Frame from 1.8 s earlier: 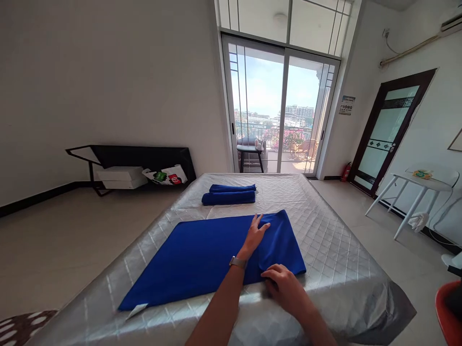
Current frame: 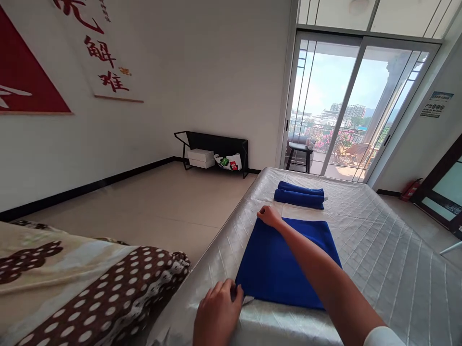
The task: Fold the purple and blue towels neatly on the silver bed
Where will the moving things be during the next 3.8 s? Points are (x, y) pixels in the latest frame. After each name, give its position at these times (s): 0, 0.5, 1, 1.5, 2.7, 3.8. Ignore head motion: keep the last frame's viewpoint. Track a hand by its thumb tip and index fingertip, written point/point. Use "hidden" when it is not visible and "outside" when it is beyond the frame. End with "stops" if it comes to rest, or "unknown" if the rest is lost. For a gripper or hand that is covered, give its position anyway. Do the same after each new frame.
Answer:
blue towel with white tag: (285, 263) (288, 262) (287, 260) (332, 278) outside (338, 262)
left hand: (238, 282)/(238, 290) (236, 280)/(238, 281) (237, 274)/(237, 281) (279, 282)/(279, 264) unknown
right hand: (259, 211)/(259, 213) (262, 213)/(261, 213) (264, 205)/(262, 208) (386, 217)/(373, 211) unknown

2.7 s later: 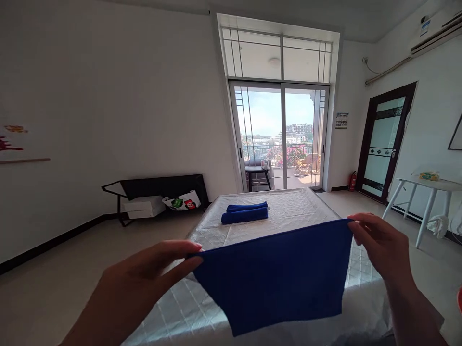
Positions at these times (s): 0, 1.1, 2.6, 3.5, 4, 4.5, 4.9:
blue towel with white tag: (282, 273) (273, 256) (261, 263) (265, 261) stops
right hand: (348, 221)/(346, 217) (239, 234)/(234, 232) (292, 270)/(292, 258) (293, 271)/(294, 257) (284, 244)/(287, 234) (284, 234)/(287, 226) (284, 236)/(285, 227)

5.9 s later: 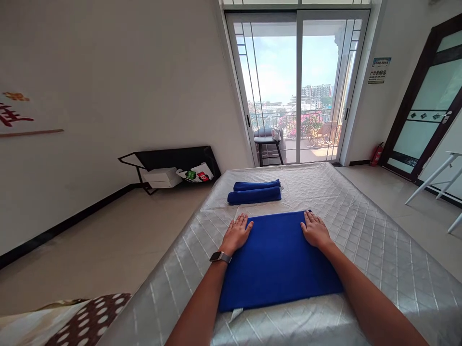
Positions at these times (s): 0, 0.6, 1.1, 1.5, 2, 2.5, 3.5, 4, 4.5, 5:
left hand: (250, 224)/(248, 215) (263, 217)/(257, 211) (289, 224)/(286, 215) (260, 224)/(254, 216) (261, 224)/(255, 215) (261, 224)/(254, 215) (295, 227)/(290, 214) (299, 228)/(294, 217) (257, 226)/(248, 217) (258, 225)/(250, 217)

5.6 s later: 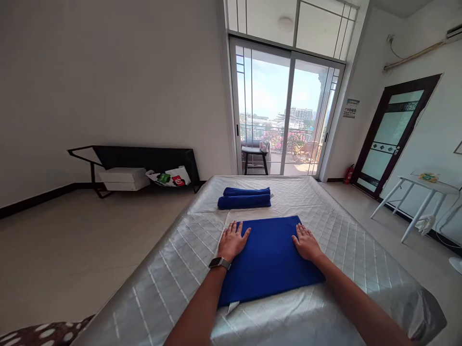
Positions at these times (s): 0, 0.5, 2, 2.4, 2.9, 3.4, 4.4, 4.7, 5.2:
left hand: (248, 229)/(240, 221) (288, 236)/(286, 226) (245, 254)/(236, 241) (305, 261)/(301, 246) (247, 276)/(238, 256) (247, 279)/(238, 259) (291, 233)/(283, 224) (252, 231)/(242, 224) (247, 230)/(236, 224)
right hand: (292, 235)/(296, 225) (293, 236)/(295, 225) (297, 259)/(299, 244) (300, 263)/(299, 246) (297, 260)/(300, 245) (295, 246)/(298, 234) (291, 234)/(294, 224) (290, 233)/(294, 224) (286, 222)/(289, 215)

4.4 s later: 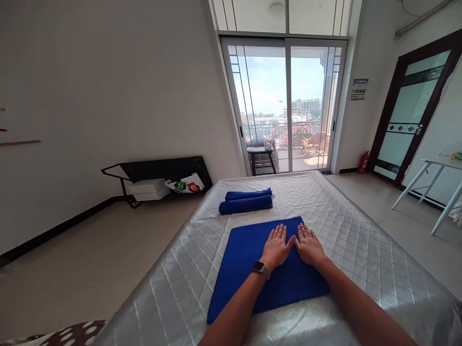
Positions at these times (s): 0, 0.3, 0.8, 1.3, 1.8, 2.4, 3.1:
left hand: (293, 237)/(286, 226) (253, 235)/(245, 227) (248, 235)/(238, 228) (253, 235)/(246, 226) (286, 233)/(284, 223) (247, 232)/(239, 226) (249, 230)/(241, 222)
right hand: (294, 237)/(298, 225) (293, 236)/(299, 225) (289, 224)/(292, 215) unknown

